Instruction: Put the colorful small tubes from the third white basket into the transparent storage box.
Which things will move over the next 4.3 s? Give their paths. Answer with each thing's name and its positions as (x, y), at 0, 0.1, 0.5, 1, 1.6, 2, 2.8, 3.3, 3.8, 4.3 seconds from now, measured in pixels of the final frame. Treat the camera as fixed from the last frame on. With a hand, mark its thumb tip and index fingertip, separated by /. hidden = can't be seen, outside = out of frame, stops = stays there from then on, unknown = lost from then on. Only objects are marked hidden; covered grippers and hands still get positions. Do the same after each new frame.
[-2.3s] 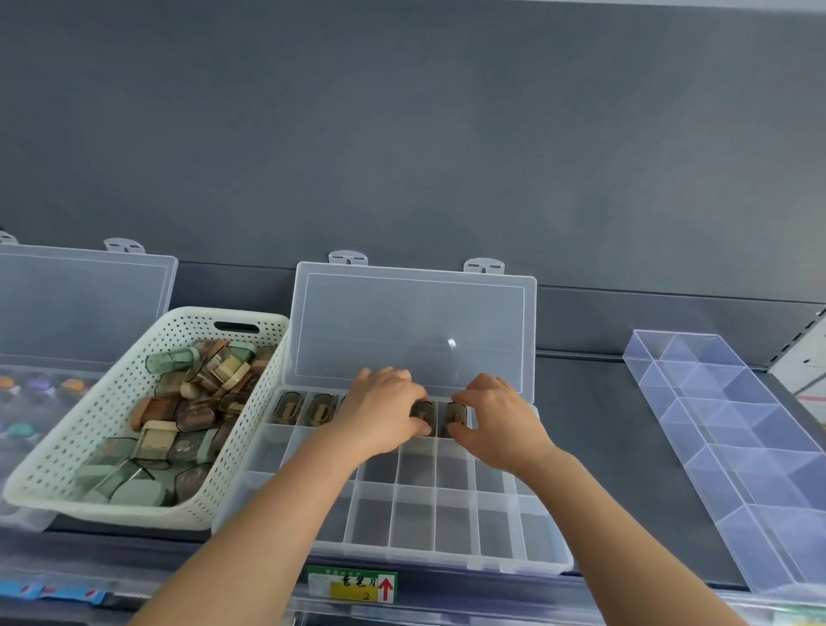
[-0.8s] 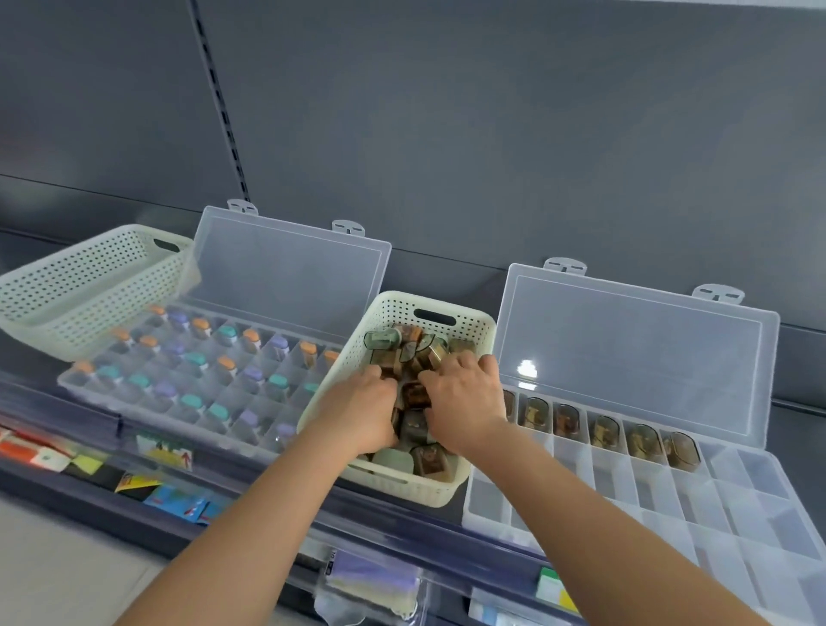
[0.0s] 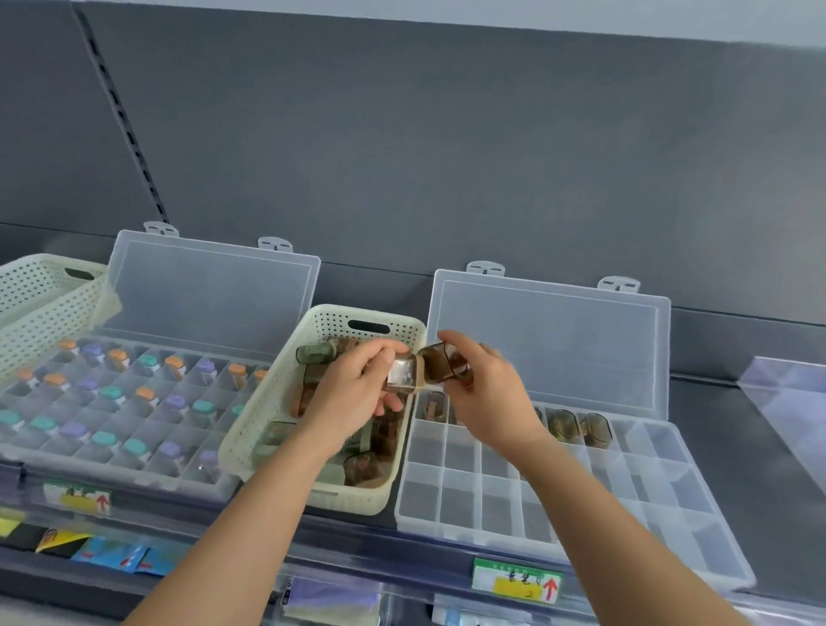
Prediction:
olive-brown translucent tube: (403, 370) (440, 368) (599, 404) (641, 428) (633, 435) stops
reddish-brown translucent tube: (440, 363) (480, 366) (642, 405) (684, 432) (668, 440) stops
green translucent tube: hidden hidden hidden hidden hidden hidden hidden (303, 446) (322, 402) (402, 404)
green translucent tube: hidden hidden hidden hidden hidden hidden hidden hidden (354, 393) (461, 391)
left hand: (391, 351)/(411, 344) (440, 375)/(447, 345) (606, 410)/(589, 379) (656, 432)/(632, 403) (650, 439)/(628, 412) (649, 433)/(618, 409) (313, 452)/(322, 426) (319, 470)/(313, 440) (330, 413)/(332, 377) (431, 426)/(425, 378)
right hand: (454, 376)/(436, 330) (481, 381)/(475, 334) (630, 419)/(641, 379) (690, 440)/(683, 416) (675, 435)/(667, 441) (661, 430)/(659, 422) (363, 451)/(354, 428) (334, 461)/(328, 444) (340, 411)/(358, 389) (461, 383)/(451, 384)

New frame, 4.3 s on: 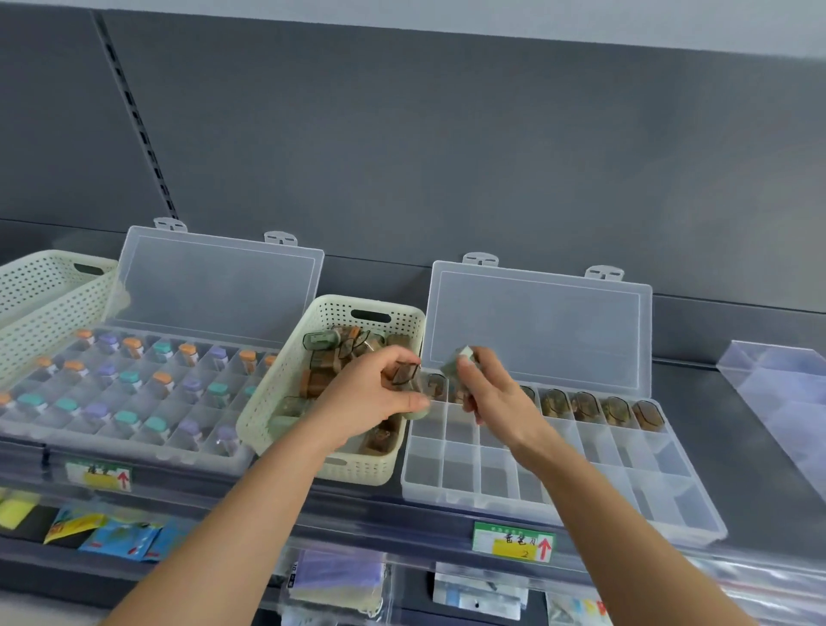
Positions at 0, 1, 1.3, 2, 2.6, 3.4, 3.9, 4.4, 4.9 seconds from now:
green translucent tube: (405, 378) (433, 418) (434, 420) hidden hidden (431, 418) stops
green translucent tube: (460, 364) (464, 421) (462, 422) hidden hidden (461, 426) stops
green translucent tube: hidden (293, 417) (293, 417) hidden hidden (396, 364) (501, 405) (496, 425) (496, 425)
green translucent tube: hidden hidden hidden (365, 401) (349, 401) (450, 371) (544, 412) (534, 433) (533, 431)
left hand: (432, 399)/(426, 357) (454, 435)/(436, 391) (441, 418)/(432, 399) (340, 371)/(354, 374) (321, 440)/(314, 407) (400, 372)/(415, 338) (522, 424)/(507, 380) (525, 440)/(501, 403) (517, 433)/(503, 400)
right hand: (459, 358)/(450, 361) (455, 424)/(450, 402) (451, 420)/(451, 402) (396, 400)/(395, 382) (347, 399)/(359, 384) (439, 385)/(451, 350) (533, 422)/(537, 387) (527, 439)/(522, 410) (522, 434)/(521, 405)

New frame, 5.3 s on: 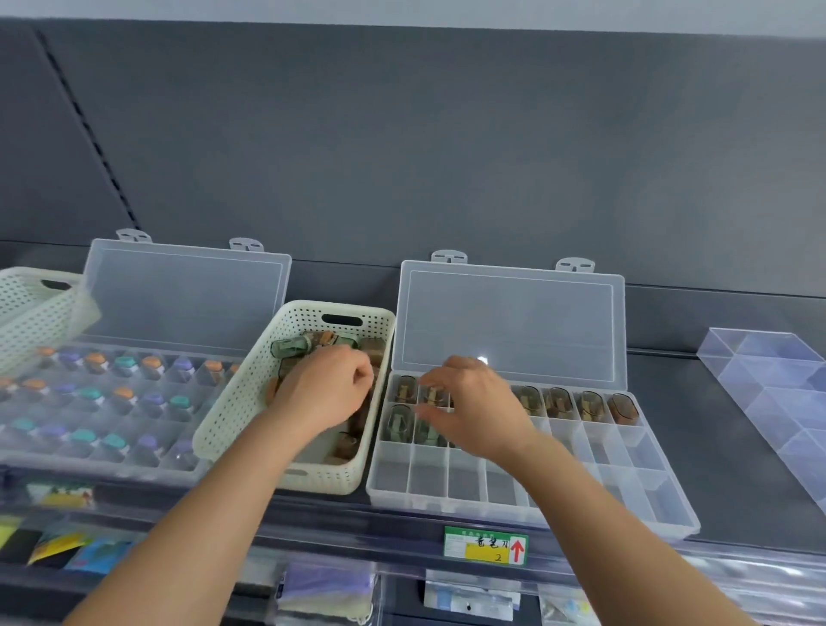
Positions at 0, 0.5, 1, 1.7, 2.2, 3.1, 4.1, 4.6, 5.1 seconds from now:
brown translucent tube: (343, 448) (341, 445) (315, 393) (405, 436) (399, 456) (392, 470) stops
reddish-brown translucent tube: hidden hidden (354, 373) (445, 427) (432, 464) (430, 470) stops
left hand: (369, 373)/(372, 384) (356, 461)/(337, 445) (330, 422)/(333, 391) (427, 457)/(424, 408) (424, 471)/(420, 417) (403, 474)/(392, 446) (323, 384)/(317, 372) (328, 368)/(320, 344) (361, 349)/(360, 312)
right hand: (412, 400)/(413, 375) (358, 400)/(358, 384) (347, 387)/(344, 342) (439, 433)/(448, 390) (424, 473)/(419, 433) (419, 472)/(412, 449) (347, 381)/(344, 360) (328, 362)/(339, 342) (368, 355)/(379, 320)

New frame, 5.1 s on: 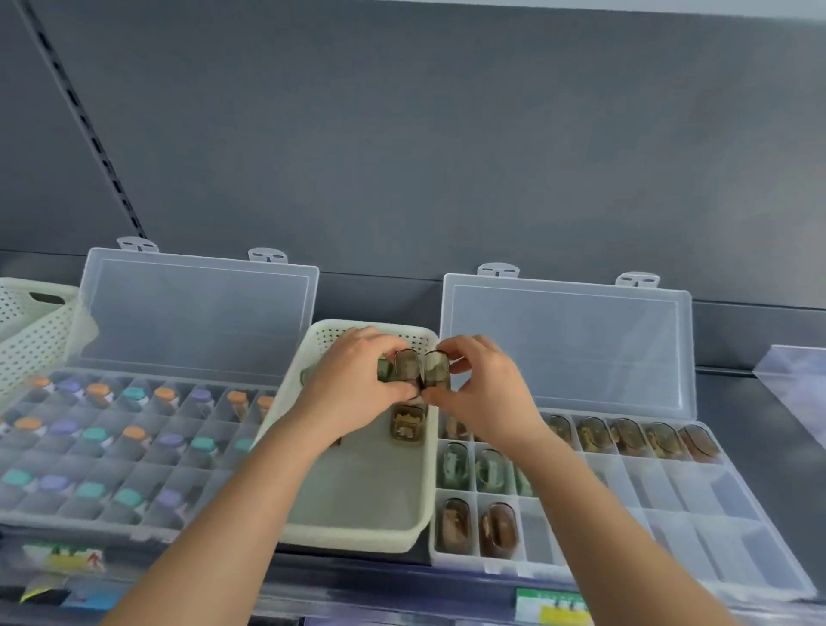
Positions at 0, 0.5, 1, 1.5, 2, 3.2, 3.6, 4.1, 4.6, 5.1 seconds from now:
smoky brown translucent tube: (407, 367) (612, 441) (617, 475) stops
tan translucent tube: (436, 369) (626, 438) (647, 470) (639, 478) hidden (656, 484) stops
reddish-brown translucent tube: (325, 431) (325, 431) (325, 431) (325, 431) (325, 431) (372, 378) (521, 378) (735, 470) (711, 484) (698, 487)
tan translucent tube: hidden hidden hidden hidden hidden (408, 371) (568, 391) (785, 475) (764, 490) (737, 492)
left hand: (417, 383)/(412, 339) (626, 458)/(611, 409) (626, 481)/(608, 449) (619, 479)/(598, 447) (553, 432)/(544, 397) (383, 385)/(377, 355) (537, 393)/(519, 351) (745, 481)/(725, 417) (719, 498)/(698, 447) (701, 485)/(675, 454)
right hand: (425, 389)/(434, 347) (632, 463)/(628, 420) (652, 488)/(651, 455) (643, 486)/(635, 451) (603, 453)/(583, 421) (409, 368)/(400, 342) (553, 398)/(545, 351) (754, 479)/(756, 435) (743, 492)/(740, 473) (719, 493)/(707, 461)

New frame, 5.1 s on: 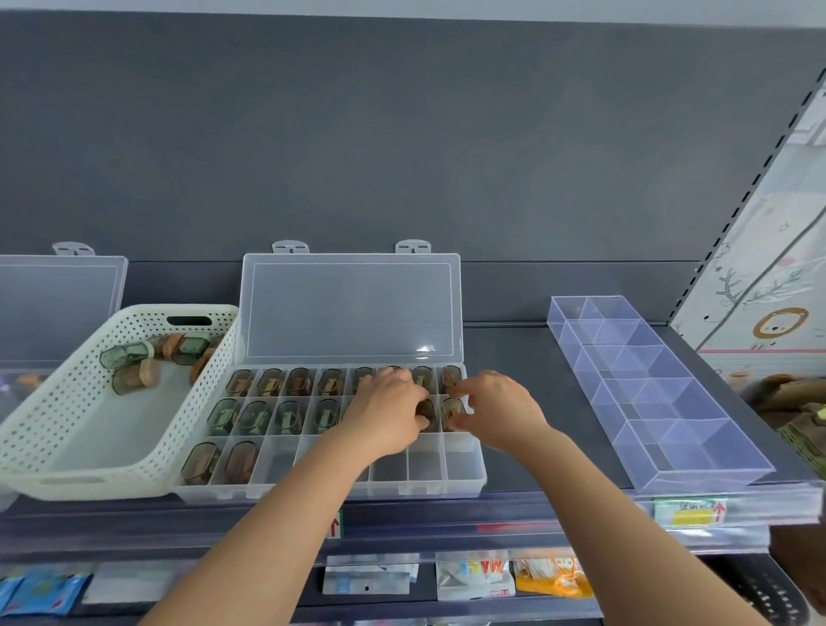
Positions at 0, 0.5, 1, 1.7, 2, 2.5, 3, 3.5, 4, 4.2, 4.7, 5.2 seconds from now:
beige-capped translucent tube: (136, 376) (136, 376) (141, 377) (149, 378) (153, 379) (189, 377) (268, 449) (280, 459) stops
reddish-brown translucent tube: (203, 365) (203, 365) (203, 365) (194, 350) (191, 344) (245, 365) (322, 446) (322, 454) (326, 456) (322, 454) (320, 463) (320, 463)
left hand: (430, 411)/(426, 390) (391, 391)/(393, 368) (175, 379)/(185, 362) (128, 371)/(155, 360) (143, 392)/(163, 363) (196, 384)/(198, 355) (278, 455)/(288, 403) (278, 459)/(299, 415) (280, 461)/(299, 426) (278, 459)/(296, 423) (147, 390)/(162, 371) (123, 361)/(149, 344)
right hand: (445, 415)/(448, 392) (411, 391)/(420, 376) (244, 374)/(245, 351) (205, 364)/(207, 364) (163, 353)/(191, 331) (239, 356)/(231, 340) (303, 462)/(317, 416) (304, 461)/(307, 424) (308, 458)/(309, 441) (299, 453)/(301, 425) (212, 394)/(215, 371) (173, 366)/(190, 346)

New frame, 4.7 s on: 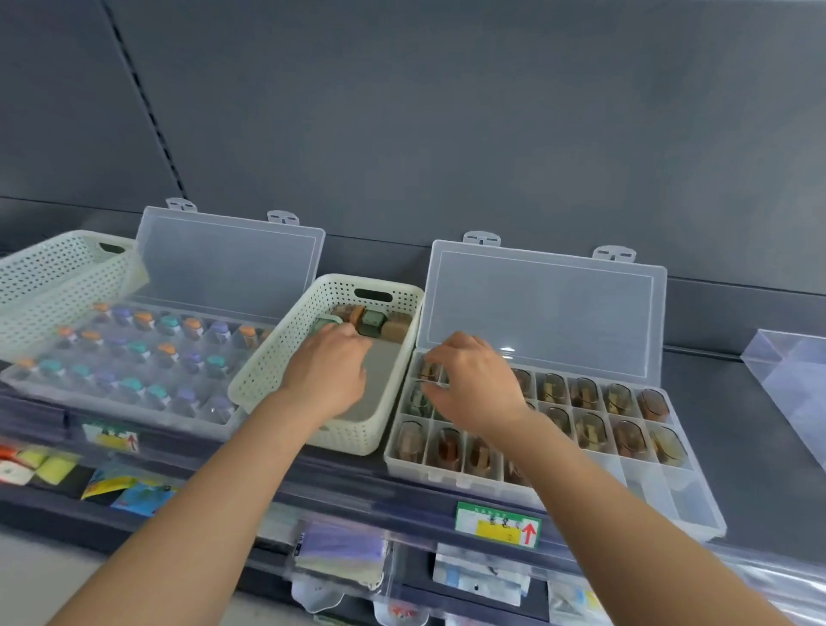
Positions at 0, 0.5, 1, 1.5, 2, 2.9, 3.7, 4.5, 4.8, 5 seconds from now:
green translucent tube: (325, 323) (337, 319) (351, 314) (366, 309) (506, 382) (560, 468) (562, 479) hidden hidden hidden
green translucent tube: (372, 321) (372, 321) (366, 315) (404, 300) (552, 391) (598, 475) hidden hidden hidden hidden
left hand: (362, 360)/(370, 343) (318, 326)/(335, 313) (347, 323)/(345, 316) (371, 324)/(379, 299) (523, 399)/(519, 356) (573, 476)/(564, 427) (456, 385)/(460, 363) (334, 318)/(348, 304) (335, 320)/(349, 314) (351, 327)/(353, 315)
right hand: (425, 375)/(422, 352) (359, 338)/(370, 321) (353, 318)/(363, 301) (386, 309)/(391, 292) (533, 401)/(551, 382) (585, 477)/(593, 442) (512, 404)/(507, 373) (396, 318)/(393, 318) (381, 333)/(391, 315) (372, 339)/(384, 313)

